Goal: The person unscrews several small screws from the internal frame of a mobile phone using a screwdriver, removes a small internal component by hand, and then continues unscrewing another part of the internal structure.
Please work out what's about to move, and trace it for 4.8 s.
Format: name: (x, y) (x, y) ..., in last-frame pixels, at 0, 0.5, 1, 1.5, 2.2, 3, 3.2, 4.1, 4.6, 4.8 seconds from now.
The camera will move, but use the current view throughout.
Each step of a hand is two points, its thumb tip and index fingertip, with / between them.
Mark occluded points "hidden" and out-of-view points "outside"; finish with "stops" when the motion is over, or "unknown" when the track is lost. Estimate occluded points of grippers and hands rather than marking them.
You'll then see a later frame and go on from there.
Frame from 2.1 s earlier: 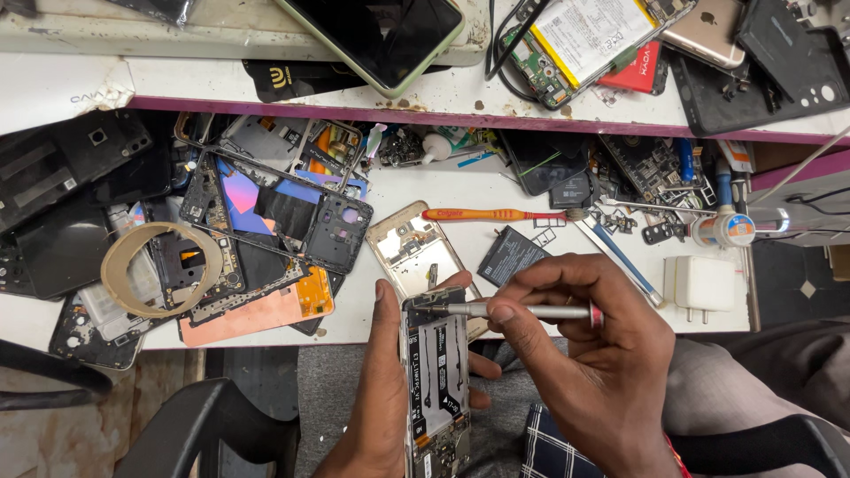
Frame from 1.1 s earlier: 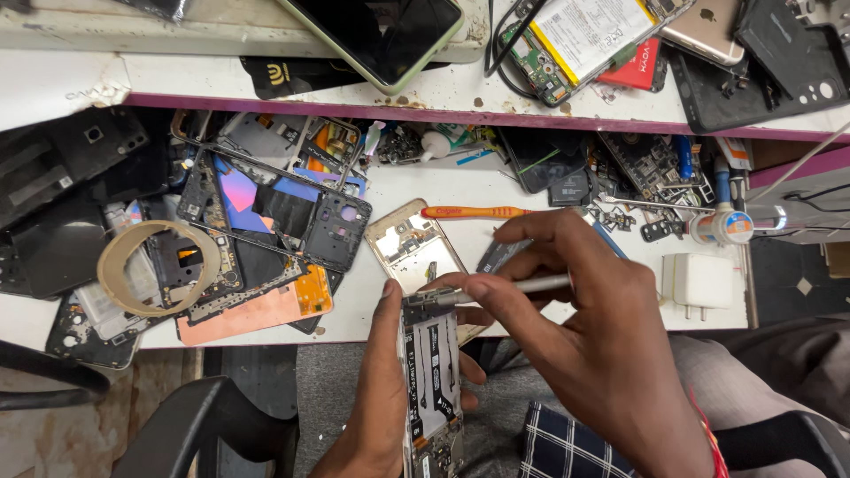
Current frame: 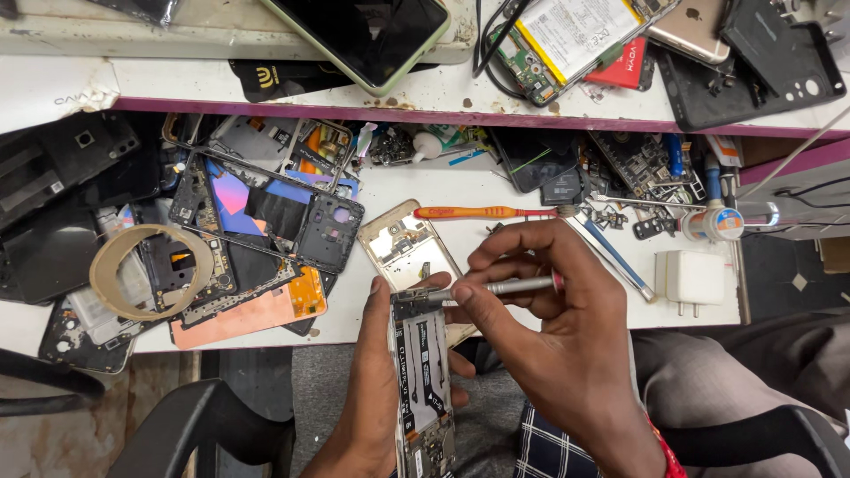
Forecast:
opened phone with exposed internal frame: (422, 388) (425, 388) (425, 385) (418, 377) (424, 378) (447, 404) stops
silver screwdriver with red cap: (497, 288) (512, 286) (506, 283) (530, 272) (537, 281) hidden hidden hidden hidden hidden
left hand: (371, 285)/(450, 285) (369, 285)/(456, 293) (373, 285)/(460, 295) (352, 282)/(445, 288) (356, 281)/(438, 273) (398, 288)/(506, 346) (392, 294)/(496, 317) (377, 289)/(486, 310) stops
right hand: (466, 292)/(490, 252) (484, 287)/(511, 249) (481, 284)/(501, 251) (509, 272)/(533, 238) (520, 277)/(540, 244) (474, 355)/(461, 301) (476, 353)/(462, 303) (464, 341)/(465, 299) (473, 357)/(469, 291) (476, 343)/(470, 295)

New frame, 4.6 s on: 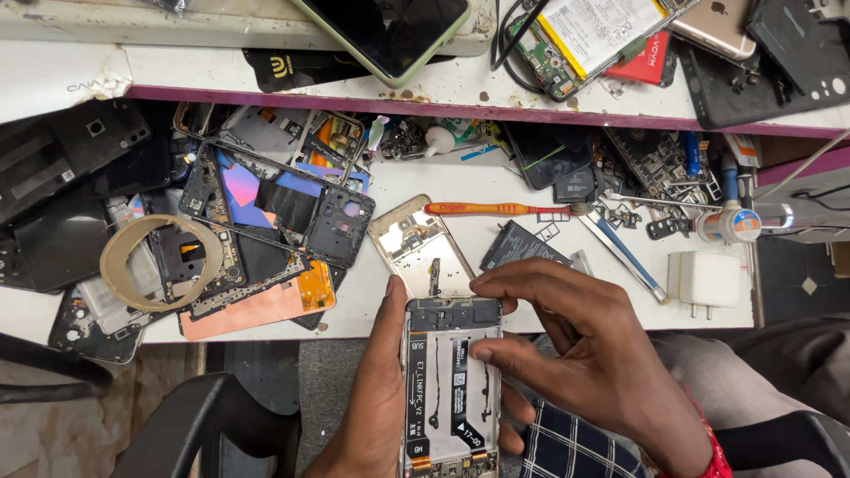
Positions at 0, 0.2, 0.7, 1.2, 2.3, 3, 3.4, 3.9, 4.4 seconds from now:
silver screwdriver with red cap: hidden hidden hidden hidden (577, 265) hidden hidden (602, 312) (629, 290)
left hand: (386, 286)/(501, 306) (385, 287)/(497, 303) (387, 290)/(499, 299) (394, 302)/(499, 313) (373, 283)/(494, 283) (391, 295)/(501, 340) (387, 295)/(495, 357) (390, 293)/(523, 332) (388, 288)/(533, 330)
right hand: (482, 355)/(479, 288) (485, 341)/(479, 292) (490, 339)/(488, 298) (480, 361)/(473, 309) (620, 245)/(611, 228) (434, 351)/(440, 316) (439, 353)/(442, 309) (600, 215)/(579, 196) (638, 225)/(601, 199)

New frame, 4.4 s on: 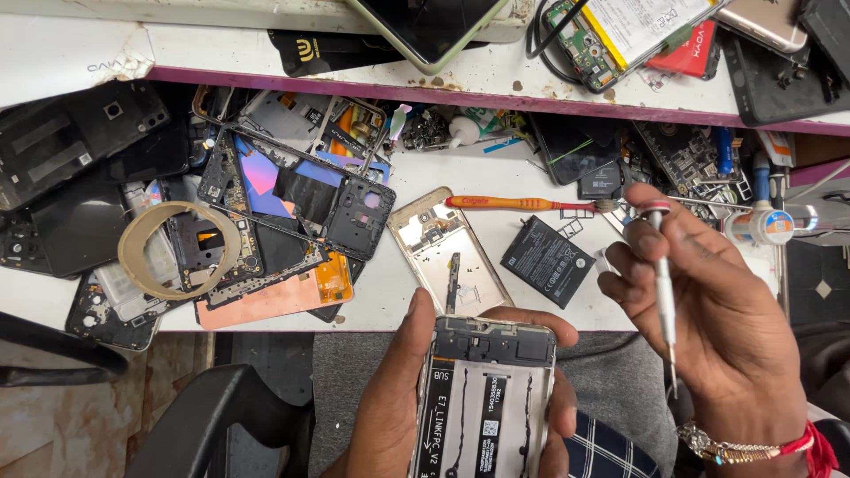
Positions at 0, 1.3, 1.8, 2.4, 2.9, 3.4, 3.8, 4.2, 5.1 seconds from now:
opened phone with exposed internal frame: (483, 416) (474, 407) (469, 408) (466, 407) (484, 416) (494, 419) (503, 370) (502, 430) (566, 455)
silver screwdriver with red cap: (664, 295) (533, 393) (494, 360) (485, 376) (539, 374) (554, 342) (549, 340) (597, 395) (664, 424)
left hand: (411, 285)/(566, 334) (416, 283)/(527, 319) (401, 287)/(502, 359) (403, 288)/(504, 361) (423, 296)/(531, 319) (455, 356)/(473, 302) (511, 396)/(510, 359) (556, 470)/(566, 371) outside/(588, 396)
right hand: (678, 227)/(636, 198) (496, 363)/(490, 302) (465, 348)/(459, 304) (463, 356)/(463, 302) (472, 392)/(464, 309) (487, 410)/(504, 350) (489, 406)/(517, 349) (489, 444)/(546, 365) (578, 466)/(595, 405)

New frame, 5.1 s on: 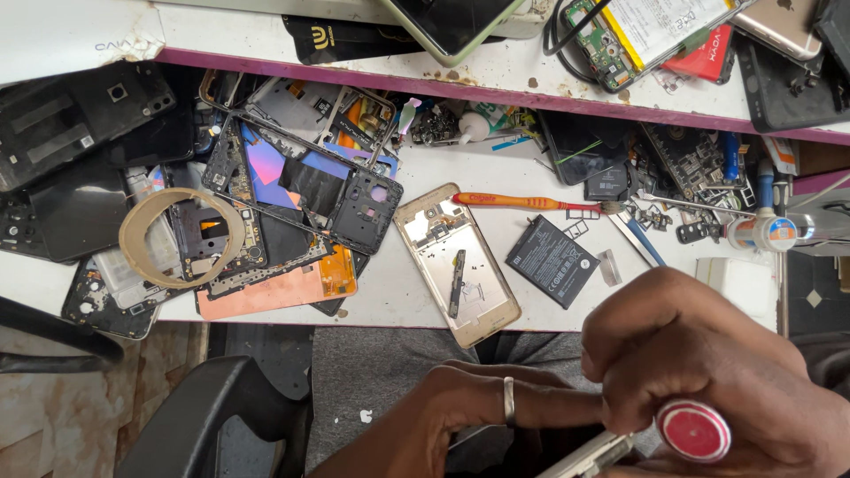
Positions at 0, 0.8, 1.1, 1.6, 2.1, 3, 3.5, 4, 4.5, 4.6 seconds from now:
opened phone with exposed internal frame: (588, 459) (560, 451) (538, 442) (512, 428) (479, 402) (470, 384) (444, 373) (444, 363) (455, 373) (460, 377)
silver screwdriver with red cap: (692, 430) (683, 431) (664, 415) (623, 391) (618, 418) (639, 434) (654, 210) (645, 234) (651, 259) (651, 259)
left hand: outside/(608, 399) outside/(603, 396) outside/(589, 380) outside/(557, 357) outside/(555, 347) (531, 463)/(550, 344) (363, 264)/(489, 283) (362, 254)/(488, 271) (377, 256)/(511, 280) (382, 255)/(520, 286)
right hand: (602, 471)/(618, 409) (574, 460)/(615, 418) (558, 448)/(599, 407) (535, 420)/(586, 389) (518, 384)/(530, 322) (523, 361)/(529, 307) (616, 238)/(618, 196) (642, 259)/(646, 242) (615, 285)/(597, 230) (619, 284)/(600, 232)

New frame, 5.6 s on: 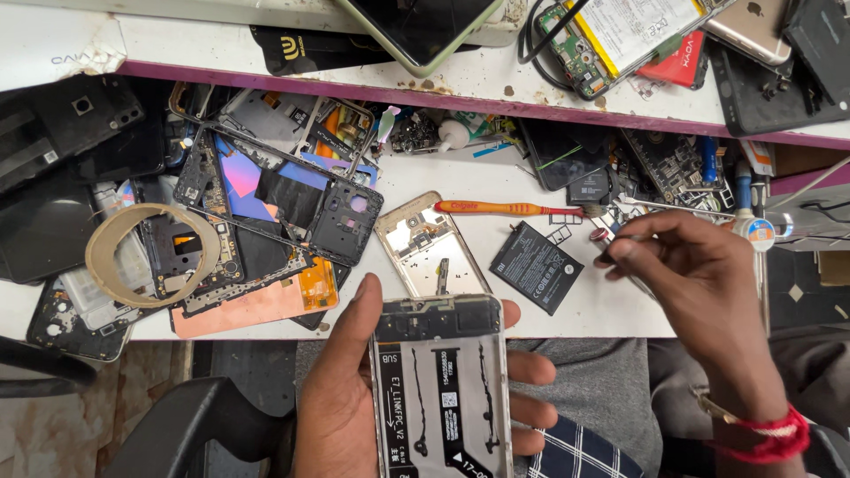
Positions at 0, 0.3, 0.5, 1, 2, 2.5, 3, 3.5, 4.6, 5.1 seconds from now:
opened phone with exposed internal frame: (442, 405) (468, 419) (487, 439) (488, 446) (483, 445) (478, 443) (472, 441) (474, 440) (464, 413) (465, 412)
small thin metal pry blade: (610, 301) (621, 322) (591, 381) (586, 393) (571, 390) (574, 396) (549, 385) (540, 376) hidden hidden
left hand: (356, 279)/(510, 307) (375, 326)/(526, 341) (436, 402)/(504, 380) (460, 448)/(546, 413) (504, 443)/(527, 415) (499, 443)/(522, 404) (467, 456)/(520, 405) (462, 456)/(517, 403) (400, 333)/(511, 360) (356, 400)/(513, 356)
right hand: (618, 249)/(616, 237) (621, 336)/(617, 285) (626, 397)/(622, 344) (614, 407)/(615, 364) (601, 387)/(592, 359) (595, 392)/(576, 366) (584, 391)/(576, 361) (577, 365)/(555, 352) (501, 376)/(524, 322) (498, 407)/(533, 328)

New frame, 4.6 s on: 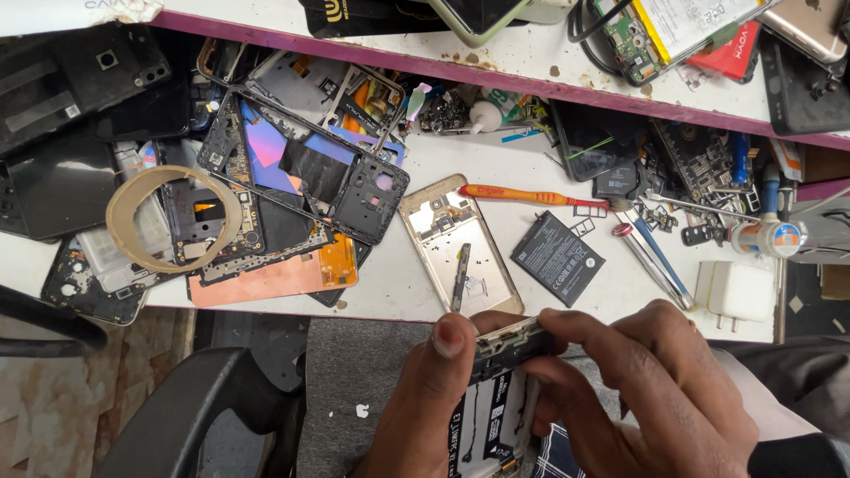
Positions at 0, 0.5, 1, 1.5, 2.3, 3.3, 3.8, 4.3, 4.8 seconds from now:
opened phone with exposed internal frame: (494, 402) (501, 401) (505, 399) (508, 407) (541, 423) (557, 424) (558, 420) (538, 414) (538, 407)
small thin metal pry blade: hidden hidden hidden hidden (550, 371) (548, 394) (555, 393) (541, 382) (528, 372)
left hand: (437, 314)/(539, 352) (398, 380)/(543, 348) (435, 387)/(543, 354) (416, 303)/(542, 347) (498, 360)/(549, 348) (493, 393)/(558, 387) (495, 425)/(542, 385) (474, 392)/(558, 422) (469, 378)/(518, 458)
right hand: (531, 367)/(562, 313) (528, 398)/(572, 320) (519, 396)/(567, 326) (556, 371)/(615, 277) (576, 360)/(565, 345) (567, 385)/(551, 371) (577, 384)/(562, 365) (559, 425)/(551, 385) (551, 356)/(534, 360)

